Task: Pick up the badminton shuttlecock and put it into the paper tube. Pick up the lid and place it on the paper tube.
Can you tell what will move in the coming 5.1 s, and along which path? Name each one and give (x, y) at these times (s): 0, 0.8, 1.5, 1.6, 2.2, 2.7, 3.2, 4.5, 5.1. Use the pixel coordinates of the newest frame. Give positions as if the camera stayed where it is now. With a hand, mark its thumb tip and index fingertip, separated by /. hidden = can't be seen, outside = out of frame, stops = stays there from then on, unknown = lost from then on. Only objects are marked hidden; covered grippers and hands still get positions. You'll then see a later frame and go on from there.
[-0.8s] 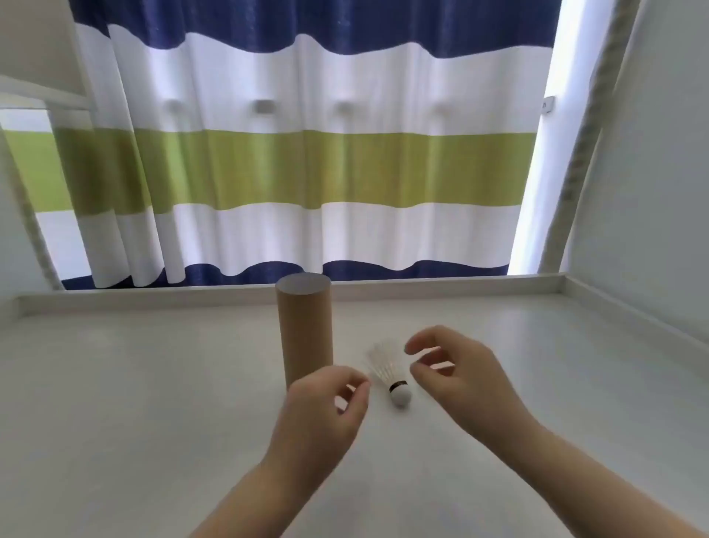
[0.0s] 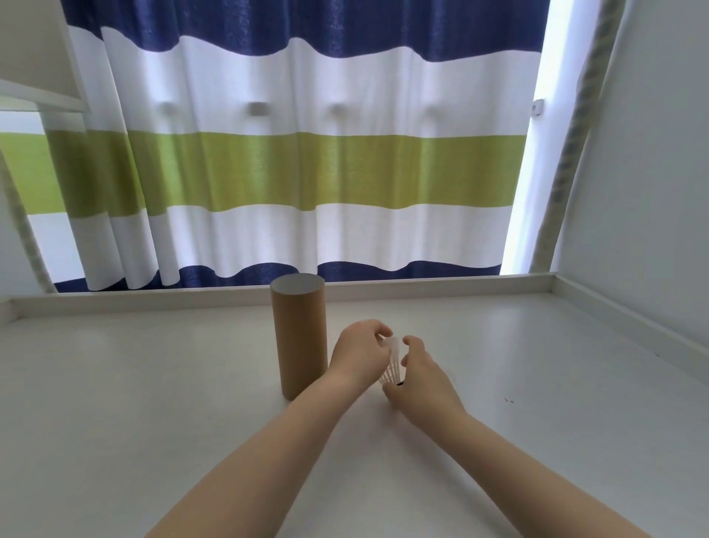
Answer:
white badminton shuttlecock: (392, 365) (321, 238) (300, 283) hidden hidden hidden hidden hidden hidden
round translucent white plastic lid: hidden (431, 380) (431, 380) (431, 380) (431, 380) (431, 380) (434, 381) (296, 271) (296, 276)
left hand: (383, 336)/(389, 328) (314, 227)/(322, 225) (287, 286)/(295, 294) (294, 291)/(293, 302) (308, 284)/(309, 273) (412, 365)/(407, 350) (405, 371)/(402, 372) (302, 274)/(285, 247) (298, 280)/(285, 262)
right hand: (389, 381)/(402, 335) (340, 236)/(338, 232) (321, 291)/(306, 290) (319, 298)/(306, 297) (337, 305)/(326, 285) (441, 360)/(437, 349) (459, 370)/(447, 362) (310, 279)/(317, 254) (305, 281)/(316, 258)

